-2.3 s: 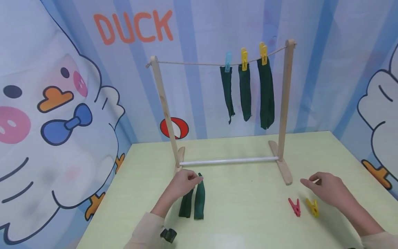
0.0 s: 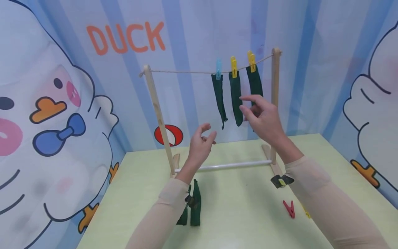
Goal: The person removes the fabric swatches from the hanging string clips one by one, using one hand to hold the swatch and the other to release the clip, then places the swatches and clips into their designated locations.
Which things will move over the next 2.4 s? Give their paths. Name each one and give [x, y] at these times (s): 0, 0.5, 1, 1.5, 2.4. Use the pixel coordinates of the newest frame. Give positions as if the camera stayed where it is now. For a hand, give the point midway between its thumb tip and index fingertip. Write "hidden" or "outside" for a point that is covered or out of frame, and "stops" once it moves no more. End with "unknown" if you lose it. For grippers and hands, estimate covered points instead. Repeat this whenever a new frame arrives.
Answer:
left hand: [212, 127] [214, 124] [214, 119] [216, 112] [218, 111]
right hand: [237, 104] [226, 89] [220, 76] [216, 70] [216, 65]

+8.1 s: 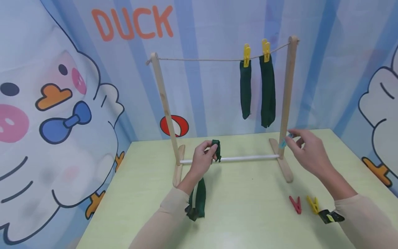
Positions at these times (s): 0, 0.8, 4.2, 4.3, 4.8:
narrow frayed green fabric strip: [216, 147] [219, 154] [212, 193] stops
light blue clothespin: [285, 142] [311, 175] hidden hidden hidden
left hand: [215, 143] [219, 156] [207, 194] stops
right hand: [279, 134] [300, 165] unknown

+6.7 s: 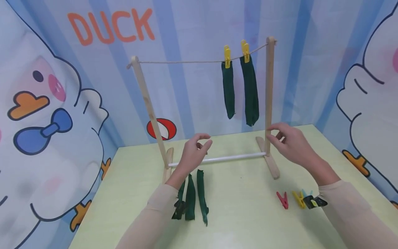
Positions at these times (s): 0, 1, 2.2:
left hand: [211, 138] [215, 121] [215, 111]
right hand: [261, 134] [241, 104] [230, 74]

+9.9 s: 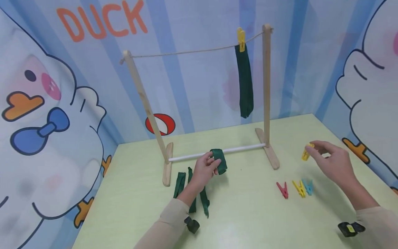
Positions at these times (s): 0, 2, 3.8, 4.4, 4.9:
wide green fabric strip: [220, 158] [218, 185] [217, 188] stops
yellow clothespin: [307, 152] [317, 189] hidden [317, 190] [317, 190]
left hand: [215, 152] [216, 186] [213, 188] [216, 175] [218, 157]
right hand: [301, 144] [308, 178] unknown

